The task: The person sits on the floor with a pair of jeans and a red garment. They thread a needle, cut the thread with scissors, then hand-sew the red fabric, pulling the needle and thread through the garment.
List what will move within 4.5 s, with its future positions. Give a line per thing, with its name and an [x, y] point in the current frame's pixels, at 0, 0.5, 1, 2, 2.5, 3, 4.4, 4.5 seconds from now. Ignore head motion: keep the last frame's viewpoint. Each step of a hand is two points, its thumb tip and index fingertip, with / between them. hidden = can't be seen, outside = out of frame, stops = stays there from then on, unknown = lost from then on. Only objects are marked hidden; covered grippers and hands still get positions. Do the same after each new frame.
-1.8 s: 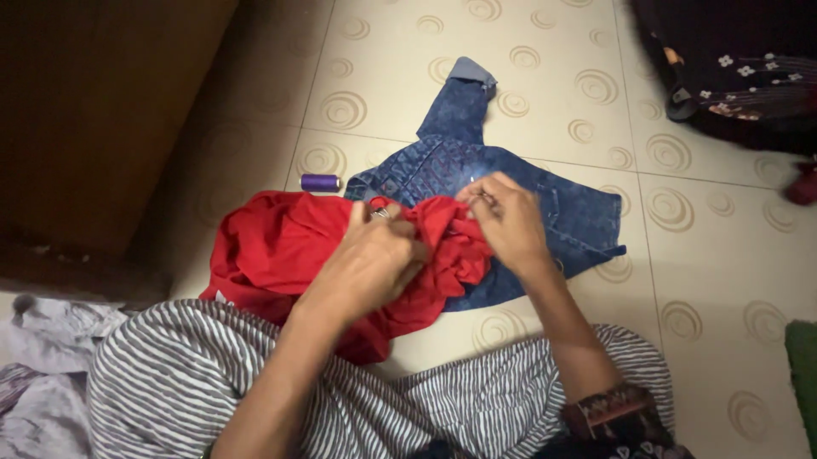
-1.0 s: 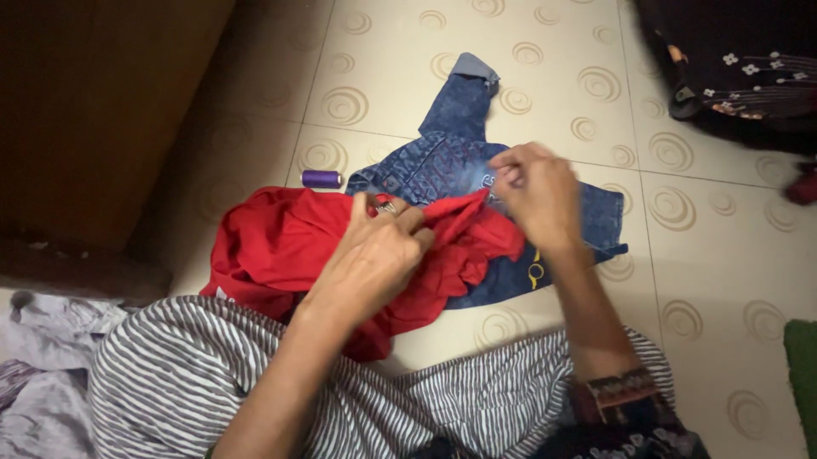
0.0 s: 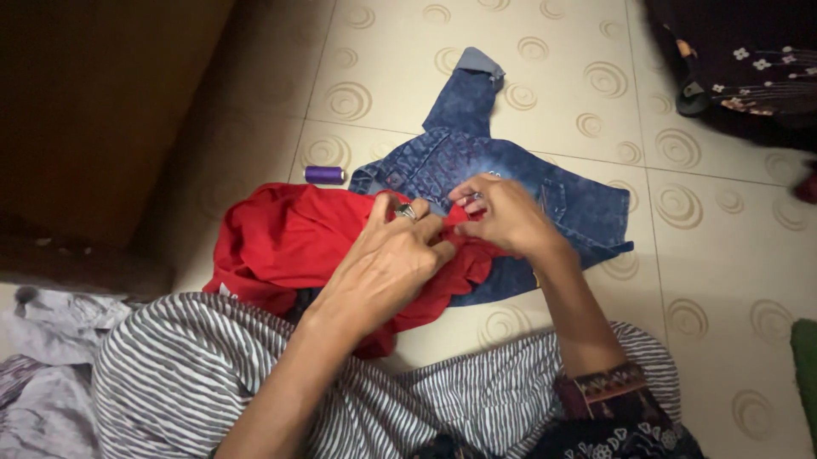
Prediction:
red garment: [342, 255] [353, 253] [366, 252] [382, 255] [382, 255] [381, 255] [373, 254] [373, 254]
sewing needle with thread: hidden hidden [596, 104] hidden hidden hidden [563, 181] [552, 179]
left hand: [429, 258]/[437, 256] [422, 226]/[418, 218] [456, 243]/[459, 217] [416, 199]/[431, 188] [408, 204]/[428, 194] [437, 203]/[431, 195] [461, 216]/[455, 213] [459, 212]/[456, 210]
right hand: [459, 226]/[456, 198] [537, 150]/[532, 135] [583, 131]/[576, 122] [569, 227]/[571, 189] [553, 228]/[559, 202] [576, 205]/[584, 189] [549, 185]/[551, 165] [539, 187]/[539, 170]

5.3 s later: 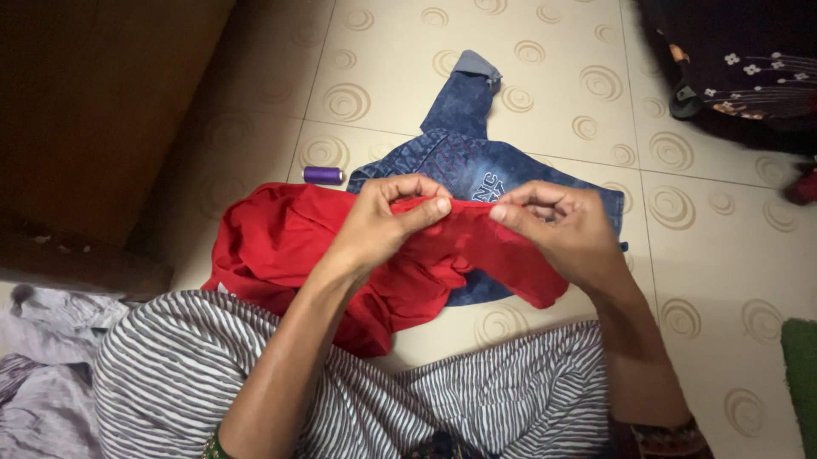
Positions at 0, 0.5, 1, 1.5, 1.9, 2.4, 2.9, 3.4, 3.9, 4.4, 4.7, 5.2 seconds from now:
red garment: [364, 255] [356, 256] [356, 256] [346, 255] stops
left hand: [447, 204]/[449, 208] [458, 212]/[460, 219] [459, 220]/[464, 218] [447, 208]/[451, 209] [442, 209]/[447, 213] [448, 215]/[451, 212] [443, 209]/[452, 205] [447, 214]/[453, 197] [451, 212]/[449, 196] [448, 214]/[450, 196] [453, 222]/[459, 201] [453, 214]/[456, 199]
right hand: [500, 213]/[496, 212] [484, 204]/[479, 213] [490, 226]/[482, 208] [699, 163]/[717, 150] [584, 194]/[581, 194] [470, 225]/[469, 218] [462, 230]/[460, 218] [463, 225]/[478, 192] [466, 221]/[470, 210] [469, 219]/[482, 205] [473, 217]/[486, 200] [467, 227]/[471, 196]

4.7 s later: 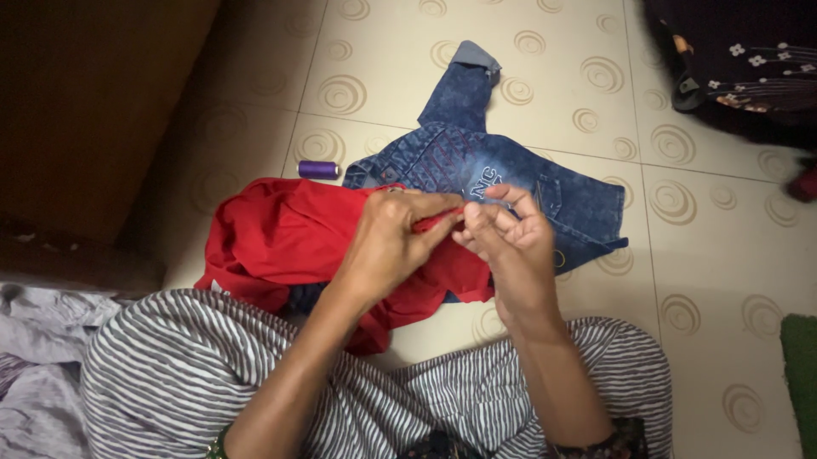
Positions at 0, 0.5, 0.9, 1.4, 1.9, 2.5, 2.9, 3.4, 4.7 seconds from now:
left hand: [452, 216]/[457, 195] [451, 207]/[454, 192] [449, 208]/[453, 192] [454, 231]/[460, 216] [455, 227]/[465, 211] [452, 226]/[458, 213] [453, 232]/[462, 216] [444, 223]/[449, 209] [442, 210]/[447, 197]
right hand: [471, 211]/[485, 193] [465, 221]/[469, 189] [466, 213]/[470, 191] [478, 217]/[474, 215] [483, 212]/[487, 200] [481, 207]/[477, 207] [474, 213]/[473, 217] [655, 168]/[673, 172] [466, 226]/[460, 222]

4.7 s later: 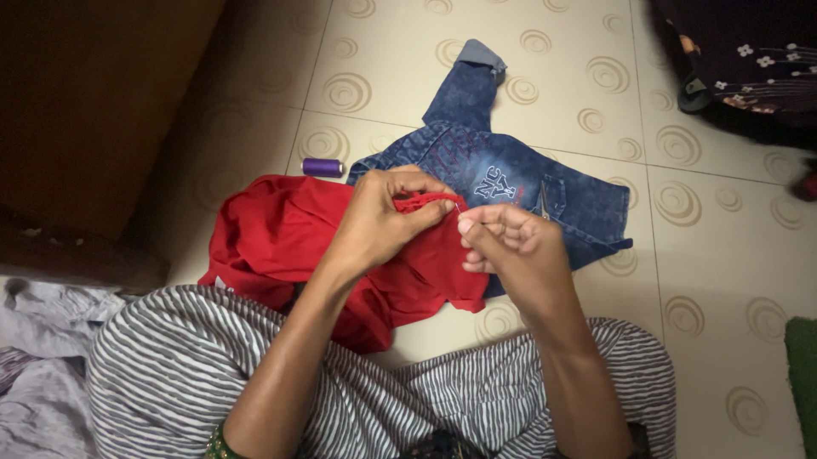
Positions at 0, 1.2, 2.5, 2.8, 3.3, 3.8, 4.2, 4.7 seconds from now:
sewing needle with thread: [458, 212] hidden hidden hidden hidden [460, 187] [462, 210] hidden
left hand: [444, 209]/[450, 197] [452, 207]/[454, 189] [454, 217]/[457, 204] [446, 185]/[447, 180] [446, 186]/[446, 178] [457, 204]/[458, 193] [457, 221]/[458, 209] [456, 227]/[459, 216]
right hand: [469, 225]/[463, 222] [467, 215]/[465, 207] [481, 214]/[461, 184] [488, 223]/[487, 194] [492, 210]/[500, 193] [472, 210]/[473, 192] [470, 213]/[465, 210] [486, 152]/[483, 160]

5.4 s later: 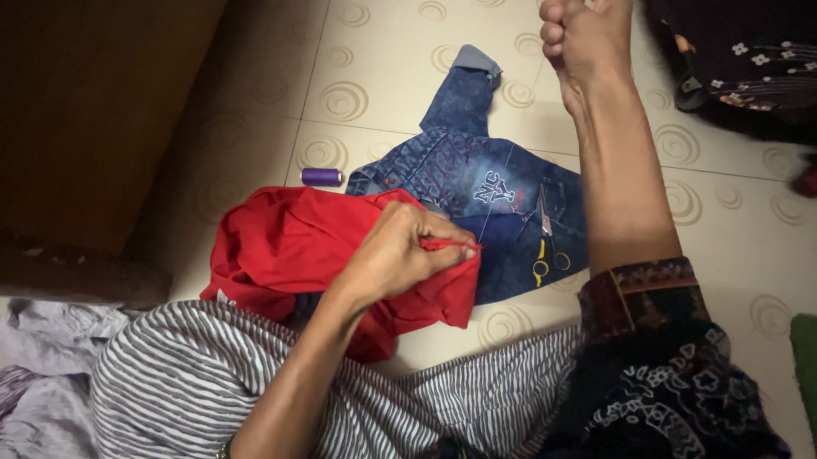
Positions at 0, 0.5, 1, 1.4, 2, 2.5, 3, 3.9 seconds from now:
left hand: [464, 254]/[470, 242] [451, 239]/[457, 234] [447, 224]/[447, 216] [449, 223]/[450, 213] [446, 224]/[443, 210] [456, 228]/[456, 213] [455, 219]/[457, 202] [459, 249]/[464, 240]
right hand: outside [509, 147]/[512, 144] [469, 242]/[465, 238] [466, 243]/[462, 239] [465, 235]/[461, 230] [469, 230]/[467, 221] [474, 223]/[495, 209] [469, 201]/[447, 186]

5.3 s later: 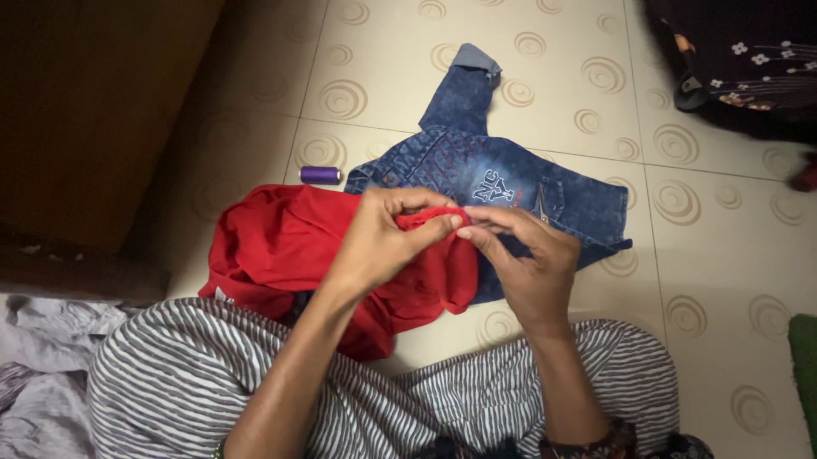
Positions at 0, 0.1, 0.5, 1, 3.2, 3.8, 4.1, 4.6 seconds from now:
red garment: [338, 258] [339, 258] [336, 258] [339, 257] [359, 231] [351, 243] stops
sewing needle with thread: hidden hidden [467, 237] [468, 210] hidden hidden hidden hidden
left hand: [455, 219]/[458, 212] [456, 221]/[459, 213] [458, 250]/[460, 239] [453, 222]/[451, 209] [483, 214]/[486, 205] [466, 224]/[466, 219] [461, 236]/[461, 222] [473, 234]/[475, 230]
right hand: [465, 230]/[475, 210] [469, 228]/[475, 211] [474, 234]/[472, 230] [476, 196]/[476, 192] unknown

